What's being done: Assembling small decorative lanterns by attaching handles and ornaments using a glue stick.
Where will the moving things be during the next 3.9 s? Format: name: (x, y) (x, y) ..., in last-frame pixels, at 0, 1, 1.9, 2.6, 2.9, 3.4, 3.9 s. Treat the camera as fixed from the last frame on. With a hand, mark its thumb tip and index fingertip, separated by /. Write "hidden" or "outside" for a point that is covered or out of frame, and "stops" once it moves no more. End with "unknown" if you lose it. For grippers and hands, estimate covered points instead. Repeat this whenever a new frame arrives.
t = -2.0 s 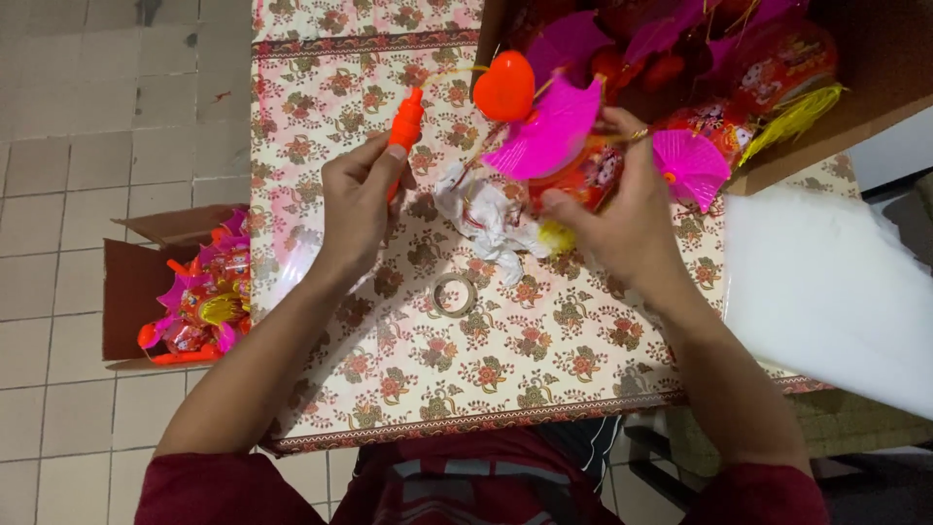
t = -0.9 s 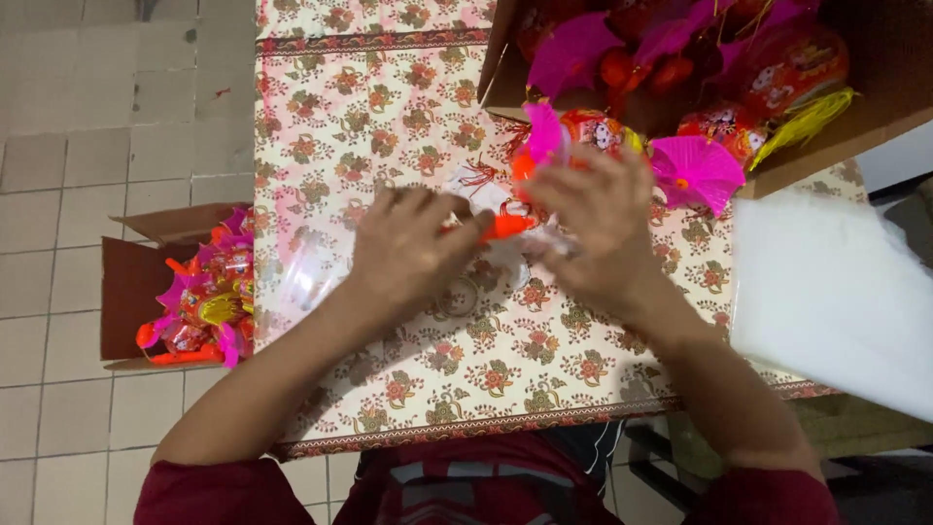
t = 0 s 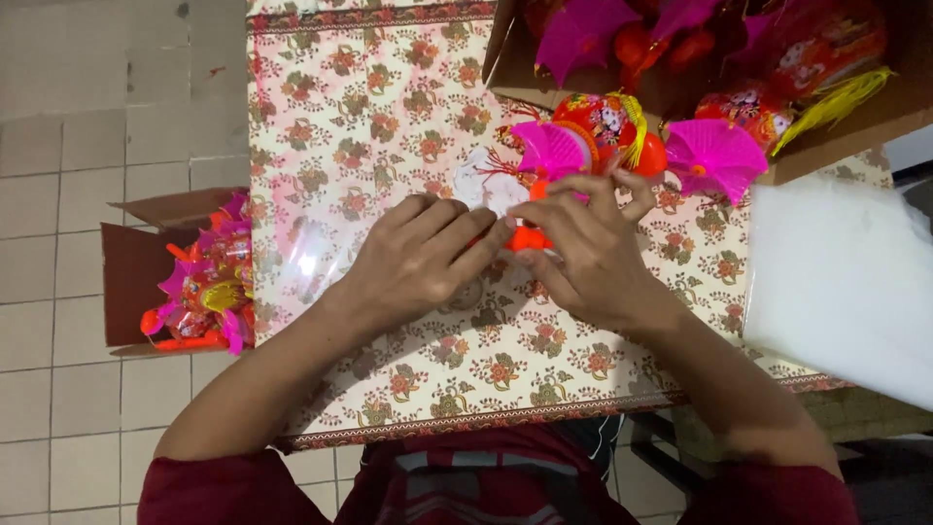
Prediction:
orange tube handle: (503, 236) (498, 227) (493, 230) (474, 198) (485, 219) (474, 226) (424, 182)
small orange handle cap: (531, 238) (532, 229) (534, 234) (533, 219) (512, 287) stops
left hand: (486, 234)/(500, 223) (498, 237)/(496, 214) (502, 243)/(506, 214) (476, 196)/(491, 180) (484, 211)/(497, 207) (496, 226)/(502, 215) (435, 183)/(431, 211)
right hand: (509, 254)/(514, 217) (515, 247)/(522, 210) (522, 250)/(530, 216) (530, 228)/(531, 205) (520, 266)/(514, 202) (531, 304)/(500, 211) (539, 244)/(533, 235)

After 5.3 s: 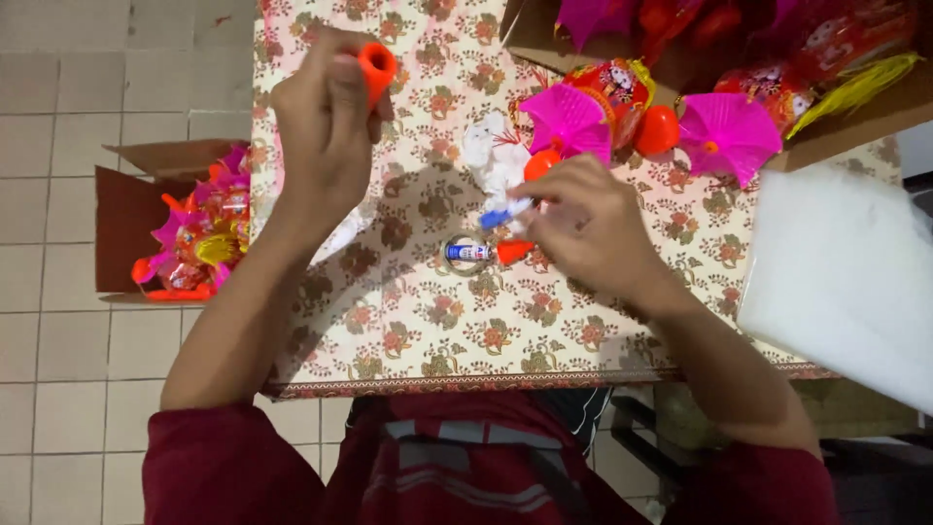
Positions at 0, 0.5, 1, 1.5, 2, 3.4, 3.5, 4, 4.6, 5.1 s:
orange tube handle: (373, 76) (453, 143) (466, 216) (459, 226) (485, 200) (494, 203) (485, 194) (482, 201) (493, 196) (496, 206)
small orange handle cap: (513, 251) (513, 251) (510, 256) (497, 249) (518, 221) (523, 207) (536, 206) (526, 212) (550, 201) (552, 213)
blue and white battery: (504, 214) (469, 256) (466, 266) stops
left hand: (347, 62)/(395, 66) (453, 120)/(456, 157) (478, 255)/(471, 215) (455, 263)/(459, 228) (502, 203)/(486, 192) (495, 213)/(509, 188) (502, 206)/(514, 183) (494, 215)/(497, 196) (500, 209)/(503, 181) (506, 220)/(494, 180)
right hand: (527, 212)/(514, 193) (487, 254)/(474, 231) (507, 269)/(512, 243) (488, 258)/(495, 235) (510, 234)/(511, 205) (522, 217)/(525, 201) (526, 217)/(529, 194) (517, 222)/(520, 201) (535, 211)/(541, 182) (527, 220)/(537, 190)

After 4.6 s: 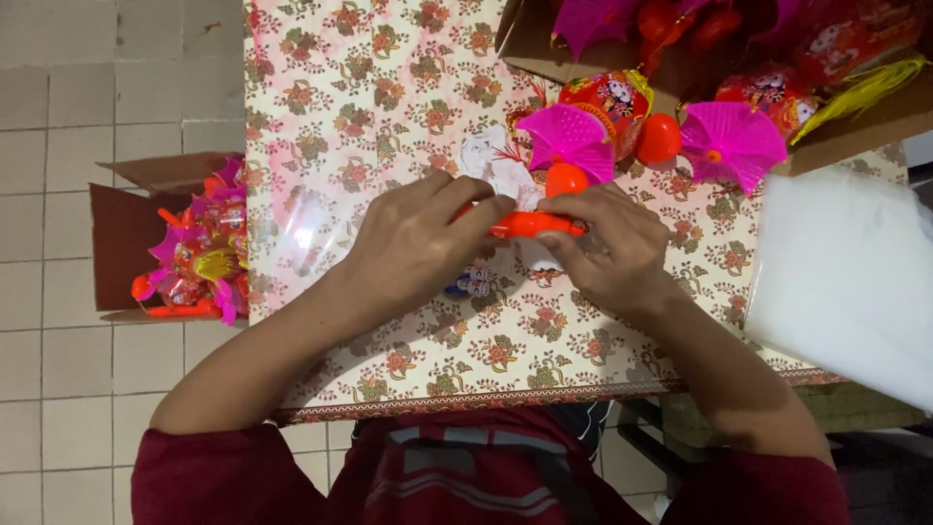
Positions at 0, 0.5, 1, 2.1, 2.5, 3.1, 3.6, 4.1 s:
red lantern with pink roof: (589, 122) (589, 122) (589, 122) (586, 137) (614, 116) (421, 76) (466, 113) (454, 111)
orange tube handle: (493, 223) (497, 233) (503, 231) (458, 147) (456, 159) (348, 102) (387, 127) (378, 141)
small orange handle cap: (551, 225) (555, 238) (556, 233) (479, 133) (446, 98) (282, 49) (342, 69) (322, 90)
crumpled white cloth: (500, 172) (500, 172) (500, 172) (500, 172) (500, 172) (500, 172) (551, 165) (597, 145)
left hand: (501, 235)/(503, 208) (507, 246)/(493, 206) (508, 244)/(514, 218) (458, 156)/(463, 176) (487, 169)/(488, 132) (365, 83)/(359, 52) (422, 114)/(413, 84) (422, 122)/(428, 91)
right hand: (537, 237)/(541, 206) (529, 248)/(537, 216) (529, 246)/(539, 214) (571, 204)/(585, 93) (581, 175)/(656, 77) (506, 252)/(505, 164) (540, 173)/(543, 172) (583, 134)/(599, 121)

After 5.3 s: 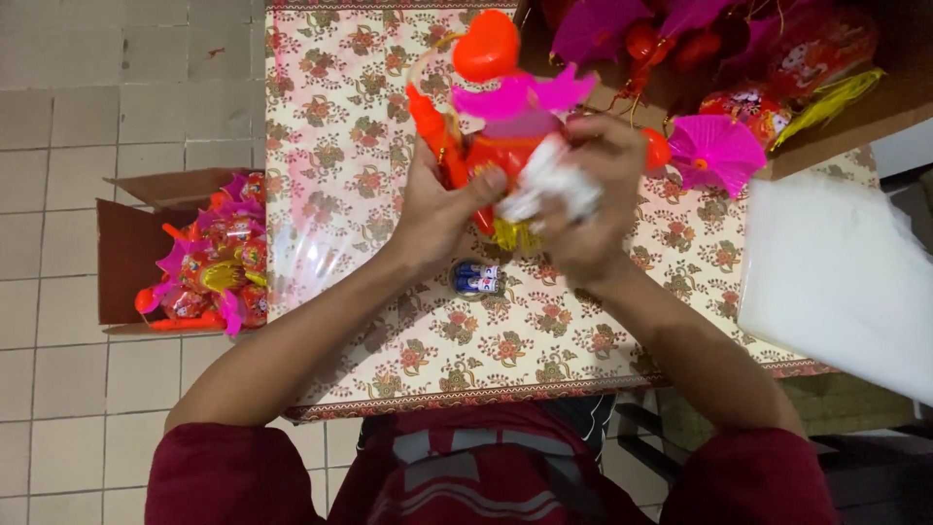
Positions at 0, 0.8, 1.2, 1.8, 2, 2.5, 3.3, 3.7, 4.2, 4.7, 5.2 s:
red lantern with pink roof: (513, 146) (511, 143) (533, 162) (506, 136) (511, 149) (503, 139) (530, 155) (485, 114) (511, 130) (547, 115) (488, 134)
orange tube handle: (449, 157) (445, 156) (456, 160) (438, 141) (438, 149) (432, 144) (460, 157) (408, 122) (419, 130) (419, 134) (423, 169)
small orange handle cap: (418, 102) (421, 105) (431, 109) (408, 87) (408, 98) (405, 91) (429, 107) (374, 67) (375, 67) (410, 56) (418, 106)
crumpled white cloth: (554, 182) (566, 190) (596, 175) (542, 203) (582, 167) (561, 182) (588, 170) (588, 131) (566, 184) stops
left hand: (498, 192)/(469, 136) (460, 158)/(470, 133) (513, 201)/(487, 147) (474, 158)/(468, 96) (477, 177)/(464, 117) (460, 148)/(462, 117) (510, 199)/(482, 139) (425, 121)/(433, 95) (466, 160)/(441, 113) (438, 109)/(434, 55) (453, 167)/(426, 90)
right hand: (562, 179)/(568, 153) (558, 184)/(569, 165) (592, 166)/(596, 146) (551, 197)/(568, 171) (589, 159)/(594, 138) (575, 166)/(574, 135) (600, 150)/(601, 115) (581, 142)/(591, 104) (554, 175)/(538, 109) (589, 126)/(567, 92) (516, 153)/(532, 104)

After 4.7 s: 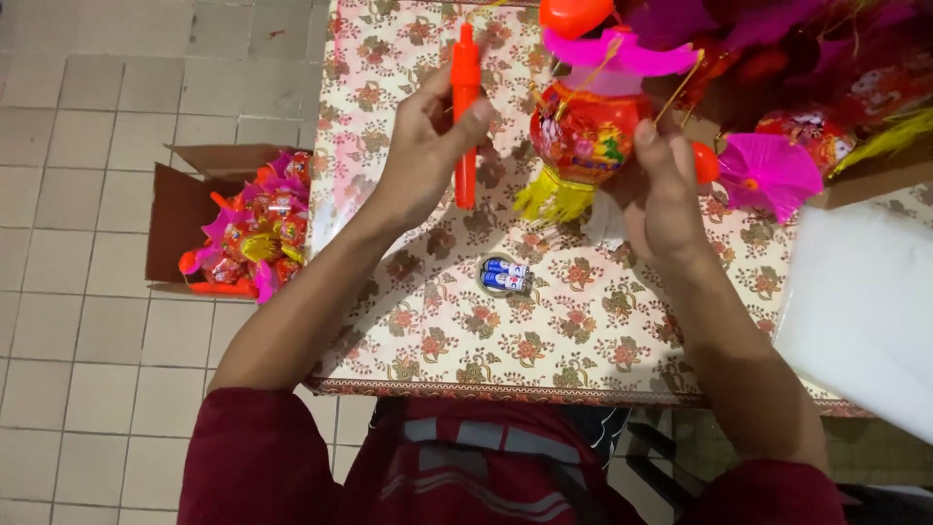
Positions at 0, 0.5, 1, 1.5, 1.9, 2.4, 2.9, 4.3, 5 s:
red lantern with pink roof: (595, 117) (533, 130) (429, 176) (206, 228) (223, 237) (256, 221) (257, 217) hidden hidden
orange tube handle: (465, 124) (466, 158) (383, 209) (178, 272) (192, 251) (229, 213) hidden hidden hidden
small orange handle cap: (465, 47) (468, 96) (361, 156) hidden hidden hidden hidden hidden hidden
crumpled white cloth: (606, 222) (606, 222) (606, 222) (606, 222) (606, 222) (606, 222) (606, 222) (635, 174) (608, 169)
red lantern with pink roof: (784, 160) (784, 160) (784, 160) hidden hidden hidden hidden (780, 159) (867, 130)
left hand: (487, 100)/(488, 48) (495, 159)/(477, 80) (396, 196)/(405, 171) (122, 242)/(168, 215) (198, 242)/(186, 241) (252, 202)/(214, 211) (318, 216)/(244, 195) (635, 205)/(646, 158) (616, 199)/(629, 133)
right hand: (637, 130)/(617, 95) (560, 150)/(580, 104) (459, 178)/(475, 152) (248, 231)/(228, 195) (243, 243)/(232, 231) (245, 233)/(238, 226) (308, 205)/(303, 209) (731, 180)/(763, 122) (783, 131)/(888, 73)

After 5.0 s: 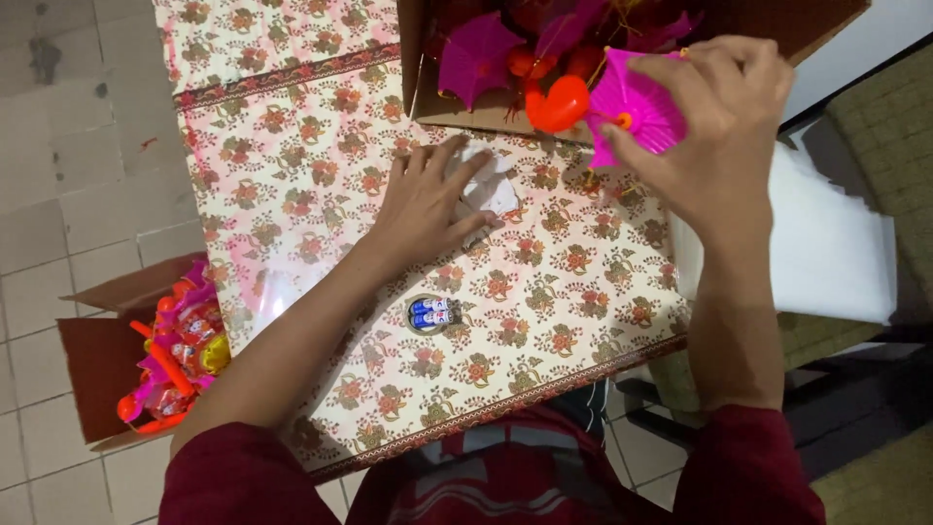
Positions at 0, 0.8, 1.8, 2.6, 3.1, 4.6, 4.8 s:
crumpled white cloth: (488, 182) (470, 189) stops
red lantern with pink roof: (653, 102) (648, 126) (550, 155) (565, 149) stops
orange tube handle: hidden (480, 189) (441, 194) (464, 223) (468, 219) (441, 186) (428, 178)
small orange handle cap: hidden (486, 138) (466, 180) (487, 221) (489, 210) (508, 198) (478, 247)
left hand: (496, 213)/(487, 153) (478, 183)/(493, 173) (450, 197)/(450, 178) (472, 230)/(463, 219) (467, 223)/(468, 202) (442, 195)/(447, 177) (432, 183)/(436, 170)
right hand: (590, 124)/(642, 60) (608, 135)/(623, 84) (515, 178)/(532, 137) (482, 234)/(479, 201) (482, 222)/(476, 198) (478, 217)/(470, 215) (463, 262)/(454, 256)

